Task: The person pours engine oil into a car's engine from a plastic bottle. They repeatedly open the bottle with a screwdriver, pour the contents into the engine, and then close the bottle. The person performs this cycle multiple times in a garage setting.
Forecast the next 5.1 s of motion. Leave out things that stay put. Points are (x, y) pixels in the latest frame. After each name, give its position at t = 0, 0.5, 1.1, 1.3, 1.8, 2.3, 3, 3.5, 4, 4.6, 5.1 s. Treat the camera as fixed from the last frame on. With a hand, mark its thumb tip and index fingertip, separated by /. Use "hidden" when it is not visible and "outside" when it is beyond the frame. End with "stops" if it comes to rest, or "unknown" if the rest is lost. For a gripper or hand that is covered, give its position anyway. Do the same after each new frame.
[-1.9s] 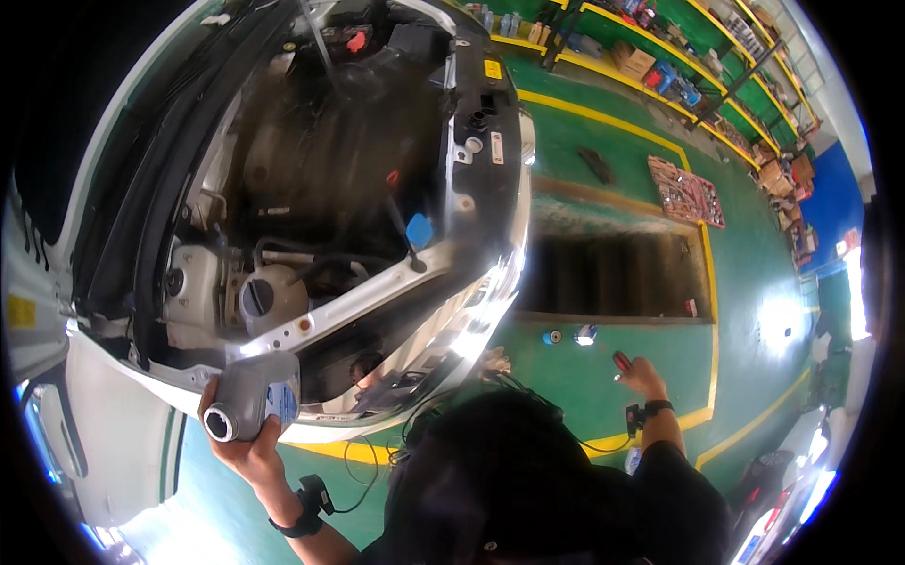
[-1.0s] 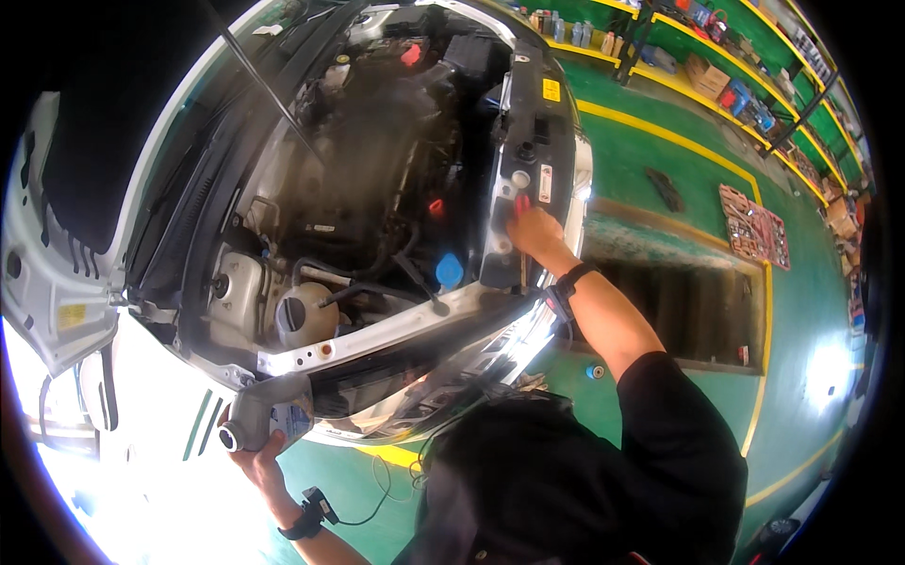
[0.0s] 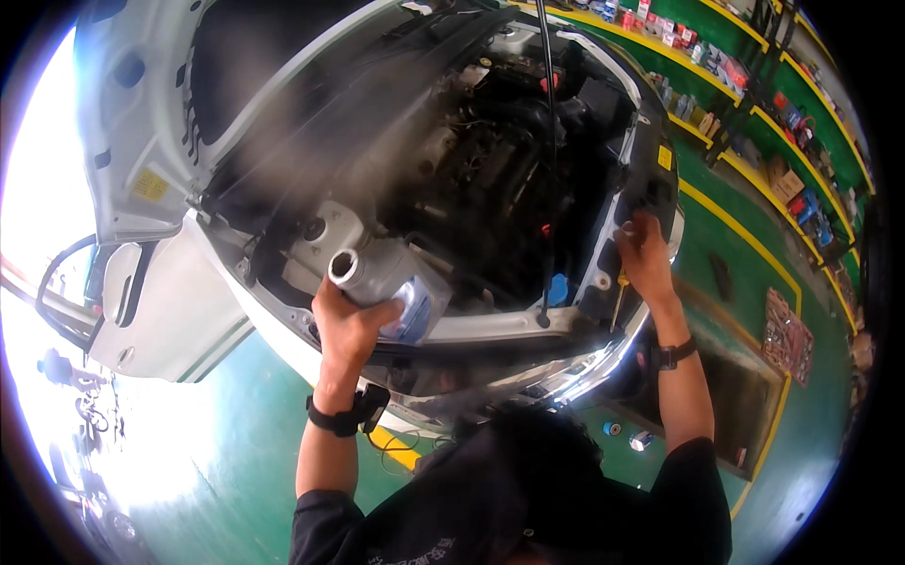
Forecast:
grey plastic engine oil bottle: (393, 287) (463, 190) (497, 193) (504, 198) (504, 206) (506, 208) stops
left hand: (396, 301)/(374, 260) (467, 188)/(439, 171) (502, 225)/(471, 207) (509, 255)/(494, 239) (520, 274)/(510, 259) stops
right hand: (617, 237)/(635, 216) (494, 235)/(493, 153) (498, 221)/(505, 155) (507, 222)/(511, 160) (511, 230)/(510, 171) (516, 231)/(510, 174) (522, 233)/(513, 177) stops

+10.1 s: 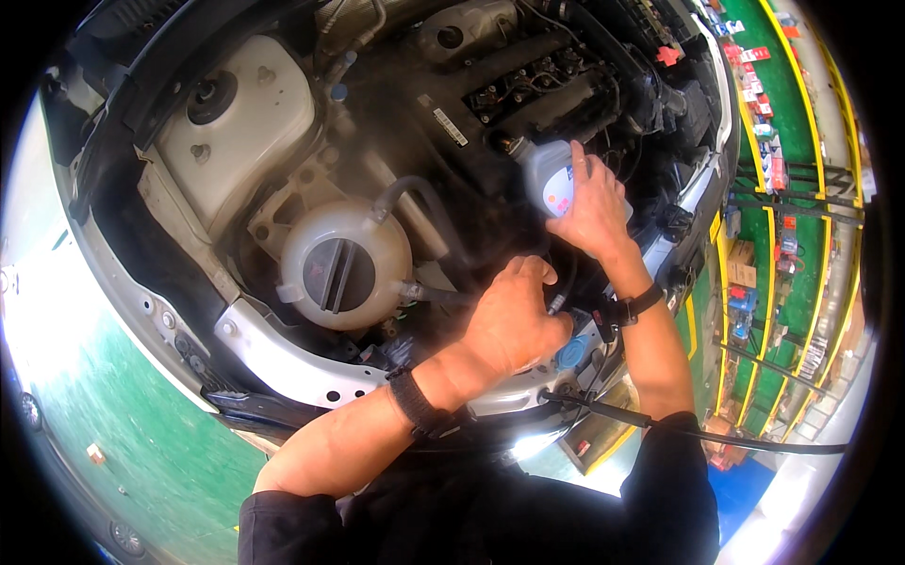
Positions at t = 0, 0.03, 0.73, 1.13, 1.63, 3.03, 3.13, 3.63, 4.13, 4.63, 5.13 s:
grey plastic engine oil bottle: hidden hidden (556, 180) (557, 179) (557, 178) (562, 175) (561, 175) (563, 169) (563, 162) (562, 161) (562, 151)

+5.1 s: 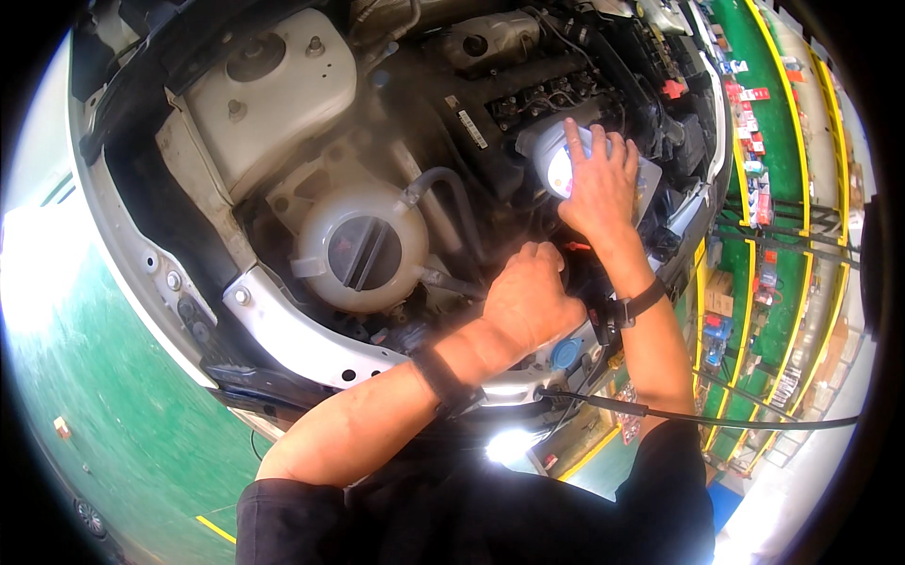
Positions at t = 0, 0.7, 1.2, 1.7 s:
grey plastic engine oil bottle: (573, 165) (576, 169) (562, 186) (587, 192)
left hand: (566, 302)/(552, 266) (566, 299)/(551, 265) (561, 297)/(550, 261) (539, 278)/(528, 245)
right hand: (580, 190)/(574, 122) (586, 193)/(586, 128) (552, 215)/(590, 152) (568, 220)/(612, 165)

